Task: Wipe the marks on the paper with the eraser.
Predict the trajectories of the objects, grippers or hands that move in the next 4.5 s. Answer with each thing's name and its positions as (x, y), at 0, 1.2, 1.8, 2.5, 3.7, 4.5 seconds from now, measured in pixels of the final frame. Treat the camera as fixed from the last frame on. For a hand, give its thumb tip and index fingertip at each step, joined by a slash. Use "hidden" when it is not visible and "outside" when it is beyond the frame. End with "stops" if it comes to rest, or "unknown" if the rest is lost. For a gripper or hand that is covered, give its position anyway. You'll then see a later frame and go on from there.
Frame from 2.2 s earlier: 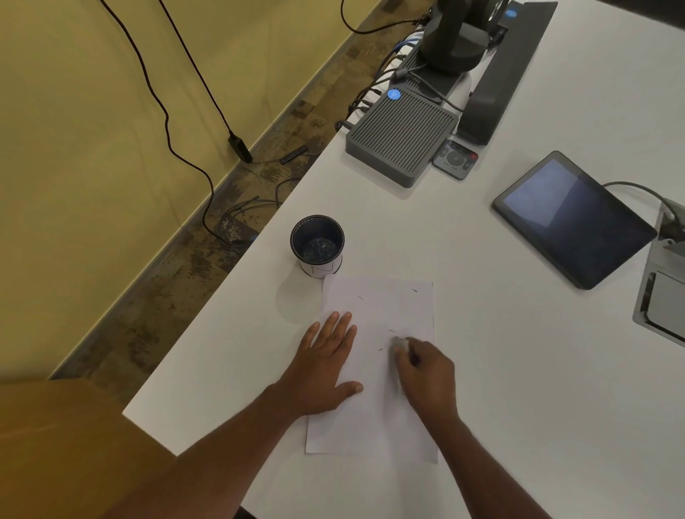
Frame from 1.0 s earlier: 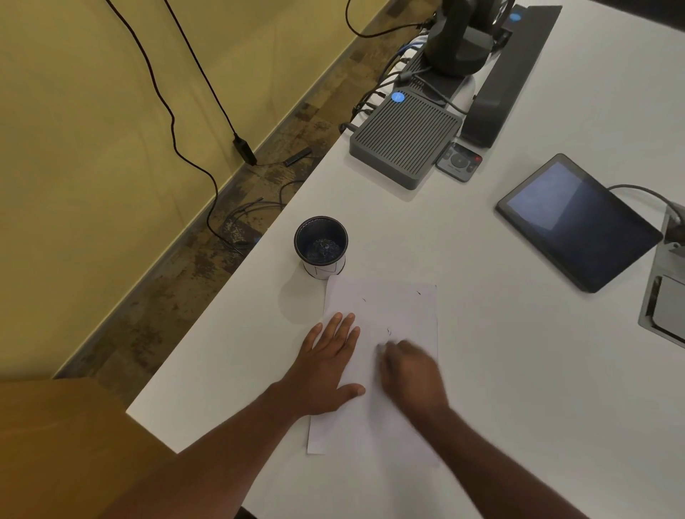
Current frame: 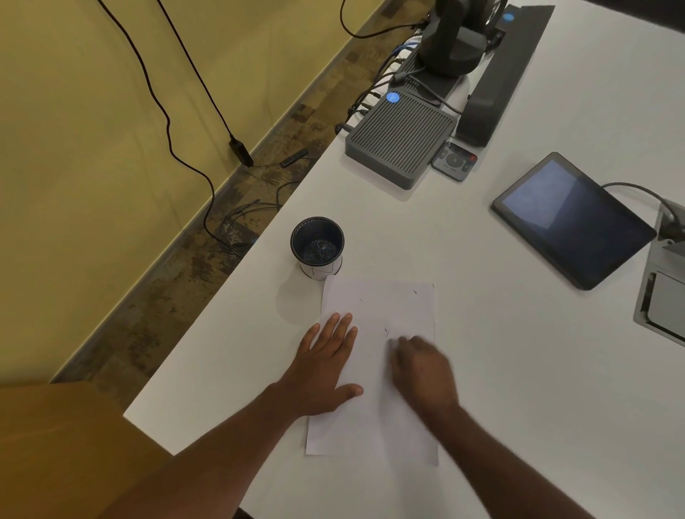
small white eraser: (393, 344) (365, 357) (393, 315) (368, 292) (372, 299) (388, 318)
left hand: (362, 383)/(353, 325) (362, 382)/(352, 326) (360, 389)/(354, 336) (358, 396)/(355, 348) (359, 390)/(356, 347) (359, 386)/(349, 337)
right hand: (398, 353)/(403, 363) (377, 368)/(382, 372) (401, 319)/(407, 332) (367, 303)/(374, 313) (373, 313)/(379, 327) (386, 337)/(391, 350)

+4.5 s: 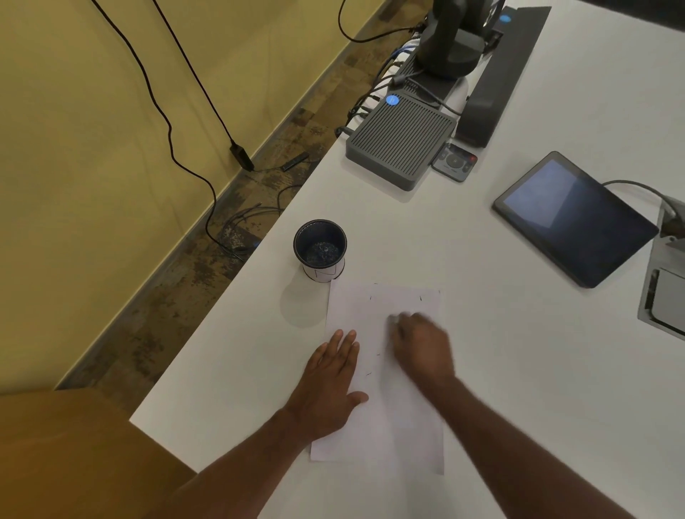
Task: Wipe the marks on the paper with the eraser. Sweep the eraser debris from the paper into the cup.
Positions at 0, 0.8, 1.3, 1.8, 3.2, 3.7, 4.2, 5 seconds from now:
small white eraser: (392, 319) (412, 340) (392, 373) (441, 338) (456, 343) (413, 355) (471, 342) (481, 347)
left hand: (364, 388)/(353, 338) (365, 388)/(351, 335) (365, 388)/(351, 335) (366, 387)/(351, 335) (385, 368)/(382, 353) (393, 342)/(394, 350) (363, 346)/(379, 343) (350, 374)/(333, 337)
right hand: (390, 337)/(395, 351) (405, 356)/(412, 369) (396, 379)/(403, 387) (435, 335)/(444, 364) (446, 343)/(443, 338) (408, 355)/(403, 344) (469, 341)/(466, 349) (408, 378)/(434, 366)

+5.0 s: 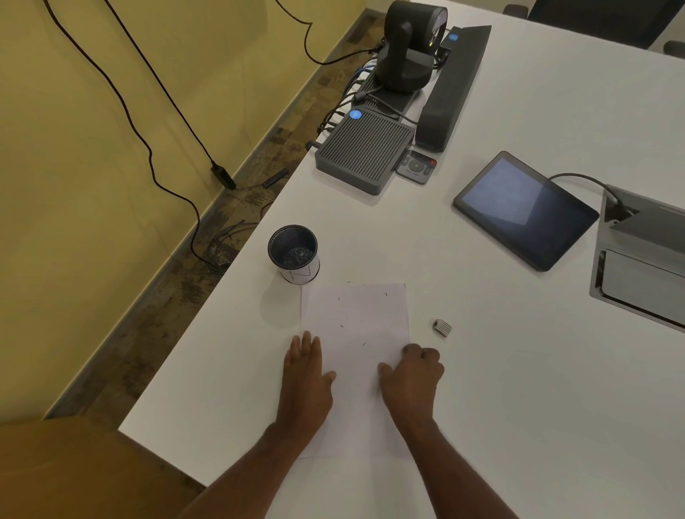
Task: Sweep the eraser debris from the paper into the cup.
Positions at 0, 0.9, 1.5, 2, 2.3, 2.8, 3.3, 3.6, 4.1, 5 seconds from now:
white sheet of paper: (356, 368) (362, 356) (376, 352) (441, 391) (451, 396) stops
cup with black interior: (294, 254) (294, 254) (294, 254) (294, 254) (294, 254) (294, 254) (294, 253) (295, 250) (272, 253) (234, 270)
left hand: (330, 368)/(312, 335) (317, 356)/(307, 331) (381, 349)/(380, 313) (333, 365)/(323, 337) (318, 363)/(309, 339) (285, 318)/(287, 306) (308, 272)/(261, 238) (315, 270)/(267, 223) (294, 268)/(246, 233) (258, 283)/(215, 258)
right hand: (383, 365)/(406, 353) (389, 335)/(392, 354) (401, 325)/(400, 350) (491, 387)/(485, 388) (497, 392)/(492, 394) (406, 353)/(417, 332) (337, 298)/(361, 273) (323, 304)/(330, 278) (307, 307)/(316, 282) (298, 326)/(333, 306)

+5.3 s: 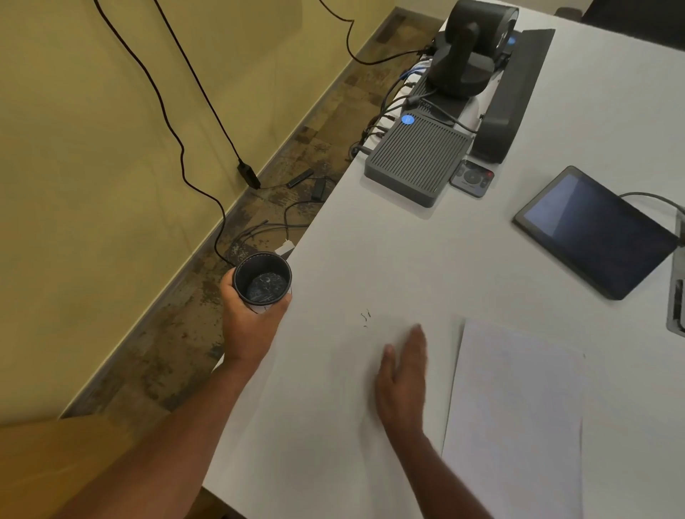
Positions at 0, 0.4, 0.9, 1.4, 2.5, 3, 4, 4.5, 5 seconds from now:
cup with black interior: (262, 281) (230, 278) (230, 284) (241, 279) (241, 278) (231, 289) (250, 277) stops
left hand: (290, 297)/(244, 268) (260, 291)/(209, 267) (258, 294)/(212, 272) (267, 288)/(224, 268) (265, 287)/(223, 268) (254, 300)/(217, 278) (270, 295)/(240, 261) stops
right hand: (390, 349)/(416, 330) (317, 333)/(351, 308) (304, 347)/(342, 322) (315, 328)/(342, 300) (334, 325)/(346, 298) (294, 322)/(319, 296) (279, 316)/(316, 298) (293, 321)/(330, 304) (262, 297)/(285, 274)

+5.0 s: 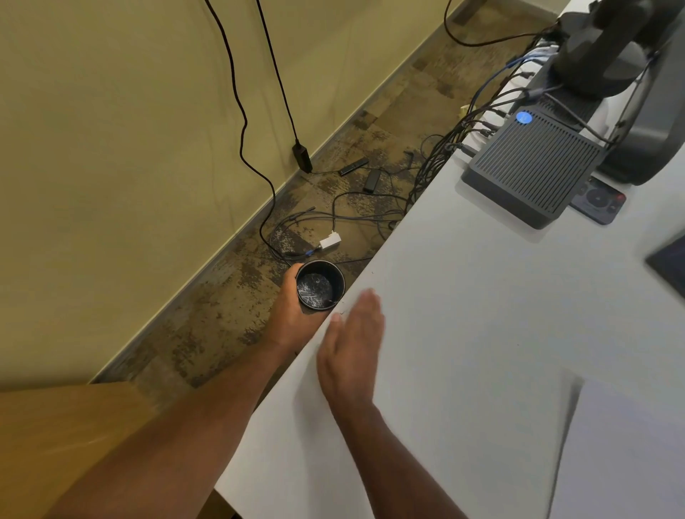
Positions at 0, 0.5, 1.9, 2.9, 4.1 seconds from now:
right hand: (341, 316)/(367, 291) (326, 303)/(351, 275) (371, 300)/(393, 278) (323, 306)/(338, 276) (316, 335)/(344, 306)

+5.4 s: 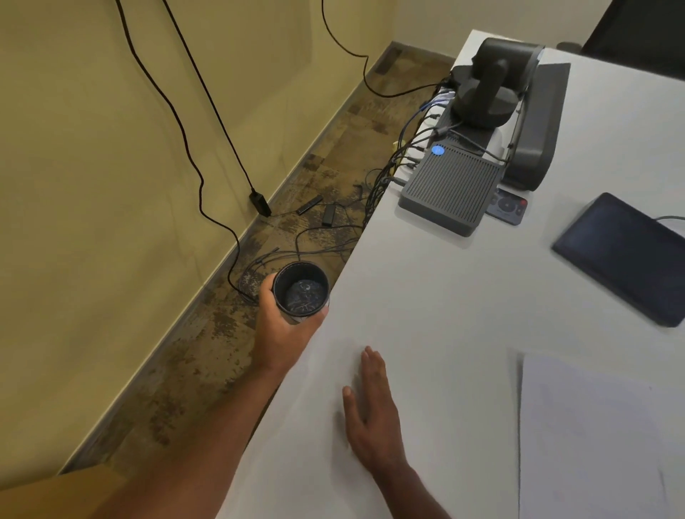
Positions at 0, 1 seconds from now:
cup with black interior: (301, 292) (390, 290)
left hand: (328, 309)/(284, 273) (410, 345)/(366, 316)
right hand: (348, 387)/(367, 350) (482, 434)/(494, 427)

